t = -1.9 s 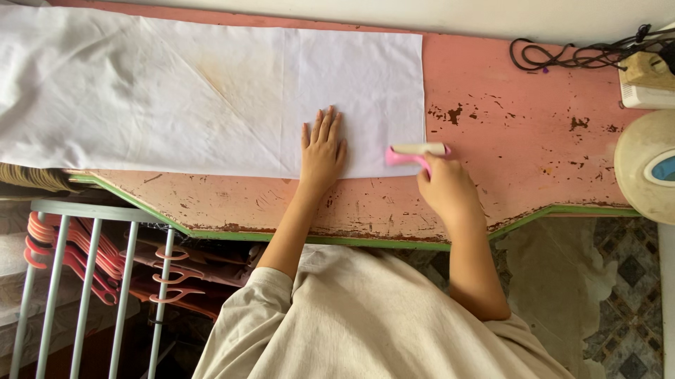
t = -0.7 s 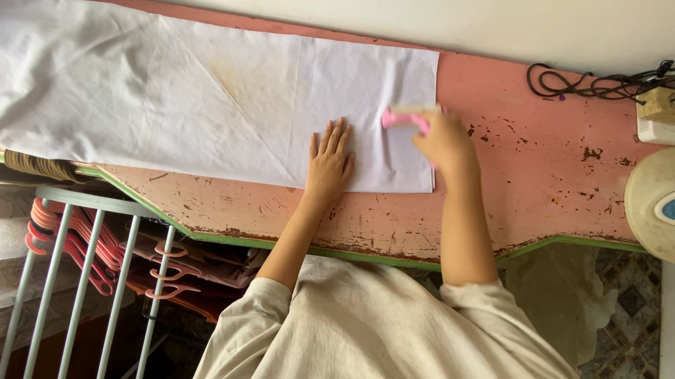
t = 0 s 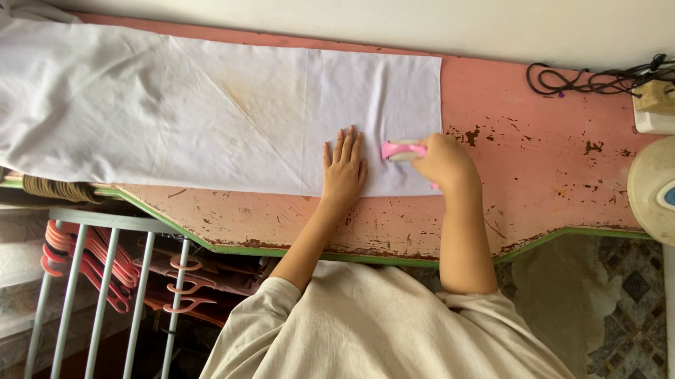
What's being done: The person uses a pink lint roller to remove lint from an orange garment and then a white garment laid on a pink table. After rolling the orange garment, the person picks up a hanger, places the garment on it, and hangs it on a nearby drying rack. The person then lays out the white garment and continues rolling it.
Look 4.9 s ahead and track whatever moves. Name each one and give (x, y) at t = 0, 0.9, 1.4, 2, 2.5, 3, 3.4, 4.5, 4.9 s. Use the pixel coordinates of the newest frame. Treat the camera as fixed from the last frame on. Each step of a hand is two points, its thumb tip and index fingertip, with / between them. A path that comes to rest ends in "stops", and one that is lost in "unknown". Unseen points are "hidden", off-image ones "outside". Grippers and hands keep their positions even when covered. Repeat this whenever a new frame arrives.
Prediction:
pink lint roller: (406, 152) (401, 202) (387, 126) (376, 126) (367, 199) (350, 123) (342, 176) (320, 126) (316, 167)
left hand: (361, 161)/(355, 133) (262, 177)/(248, 147) (241, 182)/(225, 153) (237, 182)/(224, 154) (235, 182)/(224, 155) (232, 181)/(222, 155) stops
right hand: (416, 159)/(416, 151) (404, 222)/(404, 199) (383, 151)/(394, 125) (375, 154)/(383, 132) (369, 222)/(374, 193) (348, 151)/(355, 129) (346, 200)/(347, 183) (320, 157)/(326, 130) (320, 189)/(321, 164)

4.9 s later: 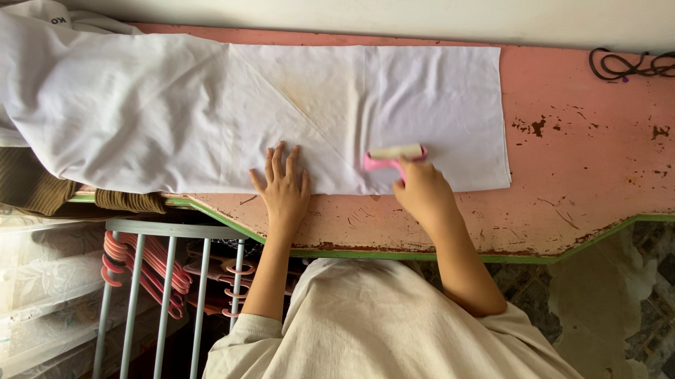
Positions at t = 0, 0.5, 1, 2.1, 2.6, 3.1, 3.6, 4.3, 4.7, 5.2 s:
pink lint roller: (394, 158) (388, 114) (387, 56) (421, 134) (451, 63) (461, 165) (482, 82) (506, 59) (495, 148) (498, 116)
left hand: (303, 172)/(295, 148) (303, 170)/(294, 147) (302, 172)/(292, 147) (301, 173)/(291, 149) (305, 171)/(295, 148) (310, 165)/(294, 146) (364, 153)/(347, 122) stops
right hand: (400, 180)/(398, 155) (391, 135)/(394, 114) (385, 86)/(394, 58) (430, 153)/(430, 132) (450, 90)/(459, 66) (471, 179)/(468, 163) (483, 106)/(490, 82) (504, 86)/(514, 65) (505, 169)/(503, 155) (495, 140)/(505, 119)

